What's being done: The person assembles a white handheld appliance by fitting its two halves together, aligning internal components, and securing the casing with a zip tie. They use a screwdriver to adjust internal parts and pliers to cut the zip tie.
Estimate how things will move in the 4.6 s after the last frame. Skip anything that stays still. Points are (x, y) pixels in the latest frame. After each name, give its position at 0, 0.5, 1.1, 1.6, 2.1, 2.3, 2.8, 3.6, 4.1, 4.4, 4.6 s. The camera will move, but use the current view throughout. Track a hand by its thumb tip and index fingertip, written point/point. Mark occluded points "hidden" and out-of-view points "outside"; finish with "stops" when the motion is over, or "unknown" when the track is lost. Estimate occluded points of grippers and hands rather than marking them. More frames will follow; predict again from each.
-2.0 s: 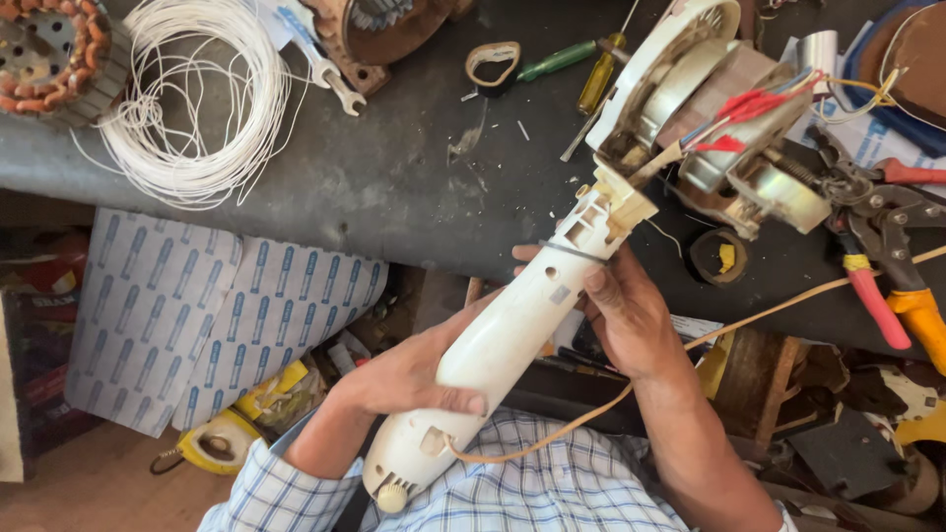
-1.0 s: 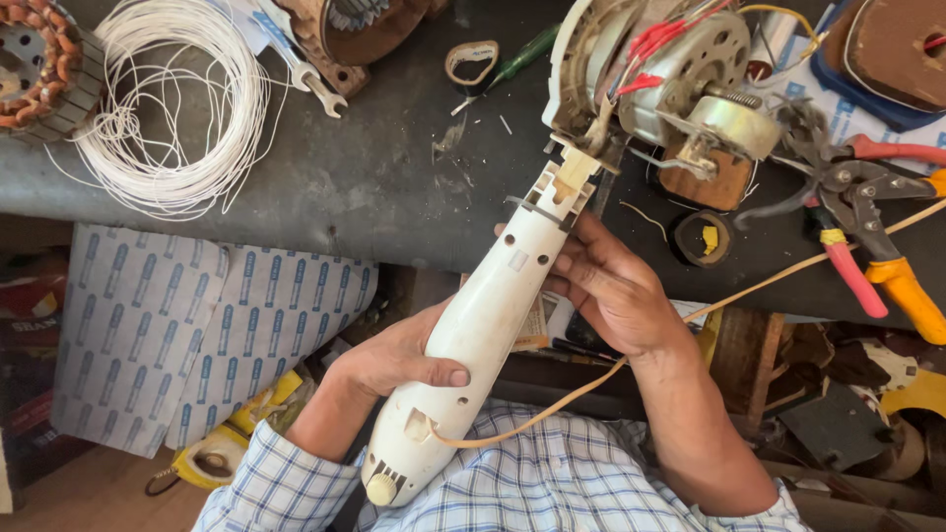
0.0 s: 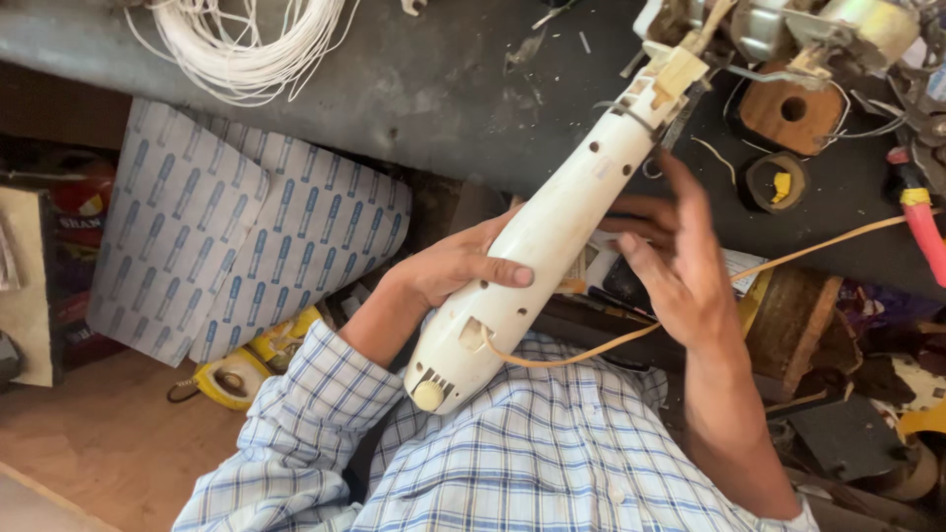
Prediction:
white appliance body with motor and cord: (584, 185) (571, 206) (579, 205) (582, 210) (574, 209) (574, 202) (551, 189) (527, 197) (521, 205) (522, 198) (531, 194)
left hand: (529, 278)/(558, 214) (531, 280)/(562, 219) (540, 265)/(572, 208) (540, 261)/(573, 203) (547, 256)/(580, 192) (545, 245)/(586, 195) (425, 248)/(495, 227) (423, 249)/(478, 261) (407, 324)/(465, 249) (422, 344)/(466, 242) (420, 329)/(467, 242)
right hand: (622, 235)/(663, 160) (527, 347)/(557, 281) (502, 378)/(531, 309) (501, 392)/(523, 317) (463, 367)/(422, 335) (472, 364)/(422, 330) (483, 362)/(413, 317) (470, 380)/(395, 320) (474, 377)/(404, 311) (478, 372)/(406, 311) (481, 372)/(409, 308)

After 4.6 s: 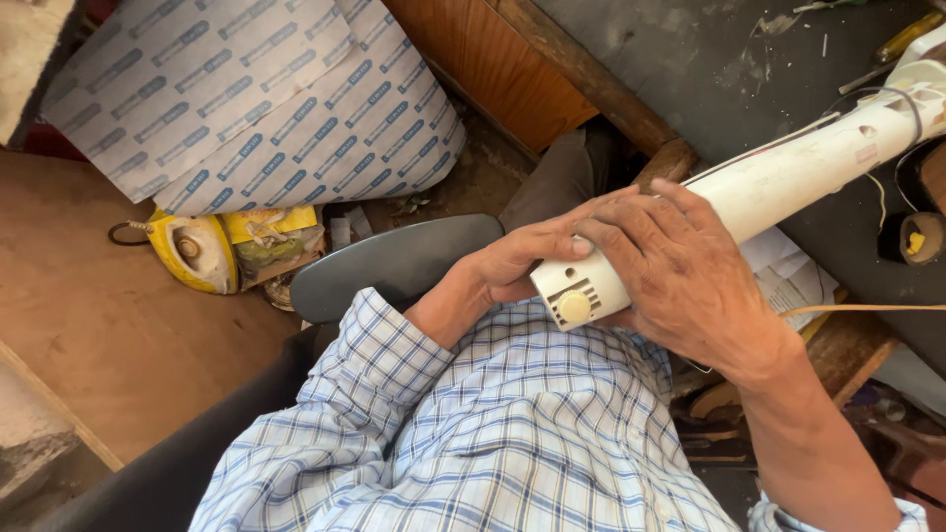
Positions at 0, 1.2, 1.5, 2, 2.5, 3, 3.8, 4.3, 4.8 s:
white appliance body with motor and cord: (792, 171) (823, 171) (837, 173) (815, 174) (806, 169) (816, 163) (832, 169) stops
left hand: (582, 249)/(627, 197) (587, 266)/(632, 227) (592, 254)/(632, 222) (612, 234)/(651, 212) (618, 226)/(658, 204) (623, 223)/(670, 189) (620, 243)/(661, 208) (605, 254)/(651, 217) (608, 251)/(645, 233)
right hand: (596, 319)/(585, 224) (613, 306)/(599, 231) (627, 274)/(616, 221) (710, 278)/(758, 199) (889, 155)/(918, 157) (904, 190)/(924, 180) (617, 287)/(627, 270) (620, 252)/(597, 225) (625, 240)/(587, 216)

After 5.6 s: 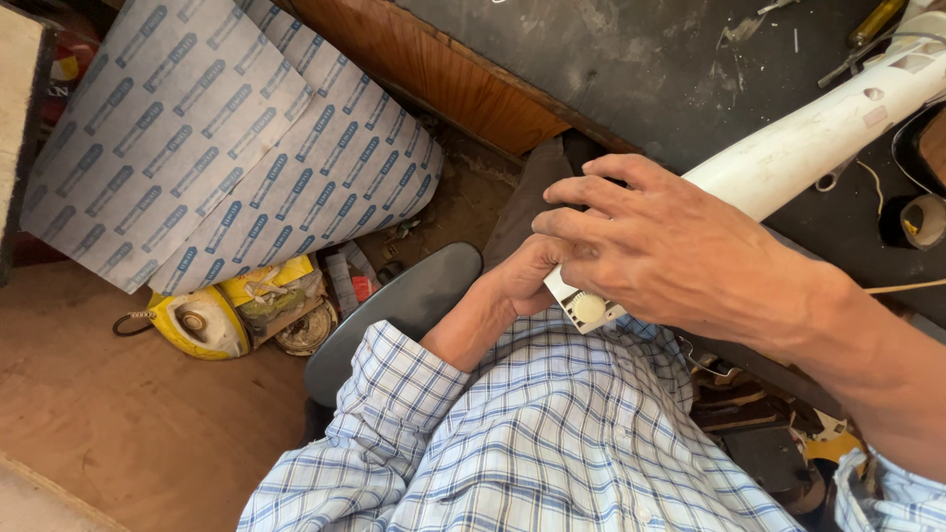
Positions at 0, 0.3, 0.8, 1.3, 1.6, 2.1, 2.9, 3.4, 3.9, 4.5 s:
white appliance body with motor and cord: (794, 149) (791, 151) (793, 150) (796, 150) (795, 151) (798, 146) (795, 162) (777, 157) stops
green-handled screwdriver: outside outside outside outside outside outside outside (848, 7) (898, 34) (650, 293)
left hand: (586, 259)/(615, 237) (585, 255)/(611, 236) (582, 262)/(602, 243) (584, 259)/(604, 243) (582, 247)/(603, 239) (588, 245)/(626, 210) (609, 255)/(647, 211) (593, 249)/(639, 204) stops
right hand: (600, 279)/(566, 261) (591, 269)/(571, 252) (586, 261)/(567, 254) (591, 262)/(567, 245) (583, 256)/(572, 244) (625, 266)/(598, 243) outside unknown

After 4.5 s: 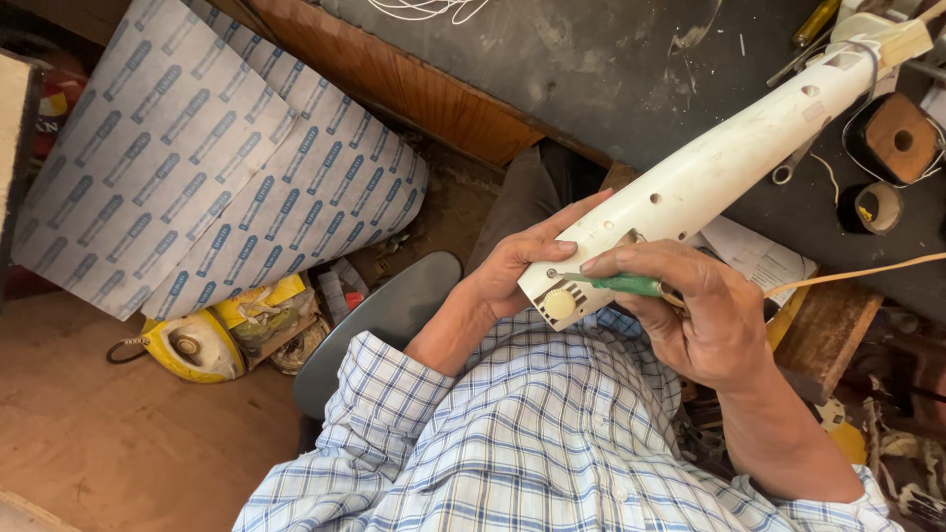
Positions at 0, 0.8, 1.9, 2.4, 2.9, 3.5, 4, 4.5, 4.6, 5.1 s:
white appliance body with motor and cord: (739, 151) (748, 155) (750, 149) (765, 140) (780, 133) (754, 142) (749, 150) (754, 147) (755, 144) (748, 137)
green-handled screwdriver: (624, 284) (605, 302) hidden hidden hidden hidden hidden (620, 289) (618, 290) (569, 292)
left hand: (570, 244)/(609, 196) (573, 247)/(615, 199) (574, 247)/(618, 197) (580, 244)/(628, 197) (587, 235)/(634, 193) (578, 244)/(625, 196) (576, 237)/(626, 195) (582, 237)/(624, 191) (583, 237)/(624, 189) (588, 235)/(625, 183)
right hand: (612, 295)/(622, 258) (579, 318)/(591, 276) (581, 311)/(590, 290) (582, 319)/(580, 302) (581, 336)/(593, 308) (609, 301)/(603, 266) (581, 298)/(585, 270) (606, 304)/(604, 269) (600, 310)/(602, 276) (614, 321)/(597, 289)

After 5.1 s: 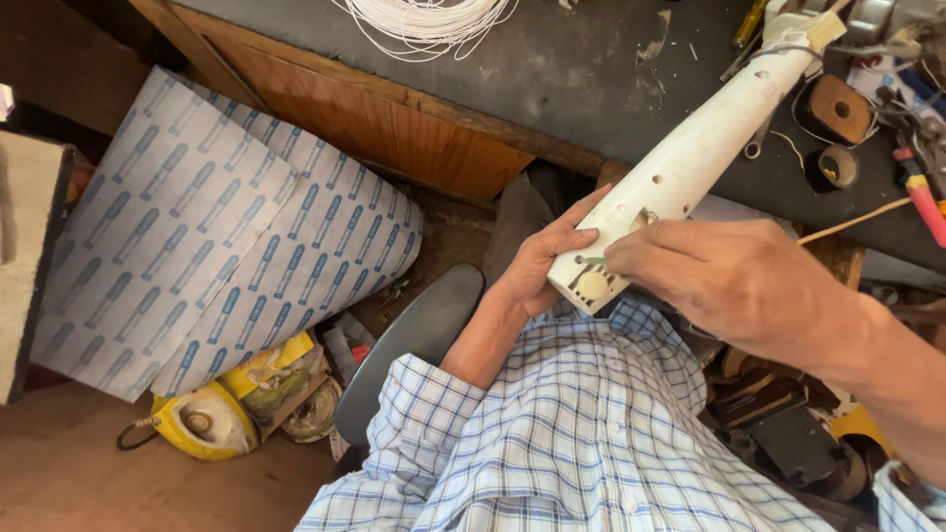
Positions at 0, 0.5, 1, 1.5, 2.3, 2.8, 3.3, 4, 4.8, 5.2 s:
right hand: (636, 287)/(618, 260) (642, 273)/(621, 242) (618, 275)/(627, 249) (625, 270)/(651, 249) (627, 276)/(634, 251) (620, 269)/(619, 245) (620, 270)/(607, 241) (618, 283)/(615, 254) (627, 286)/(626, 262) (630, 281)/(628, 246)

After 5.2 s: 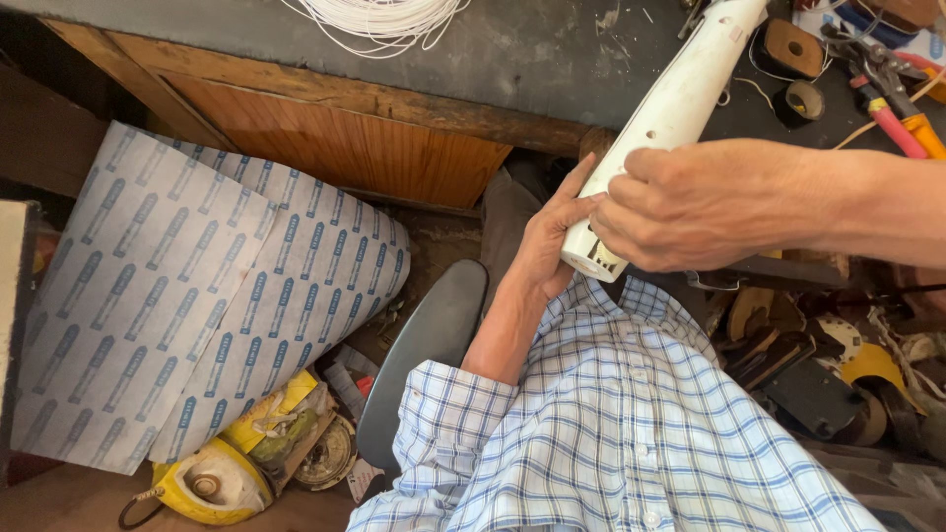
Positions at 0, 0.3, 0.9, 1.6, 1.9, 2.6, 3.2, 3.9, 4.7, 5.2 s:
white appliance body with motor and cord: (689, 87) (688, 87) (697, 86) (699, 92) (701, 88) (703, 93) (702, 93) (700, 98) (694, 120) (691, 126)
left hand: (595, 197)/(594, 158) (594, 198)/(591, 161) (596, 204)/(594, 160) (599, 204)/(595, 159) (602, 205)/(594, 162) (598, 211)/(595, 160) (599, 210)/(592, 164) (604, 213)/(594, 163) (647, 222)/(595, 150) (675, 206)/(636, 107)
right hand: (645, 230)/(636, 197) (645, 224)/(634, 210) (640, 229)/(629, 212) (639, 242)/(624, 220) (644, 235)/(609, 216) (635, 230)/(606, 216) (642, 232)/(623, 221) (671, 256)/(641, 226) (752, 88)/(776, 67) (747, 104)/(769, 91)

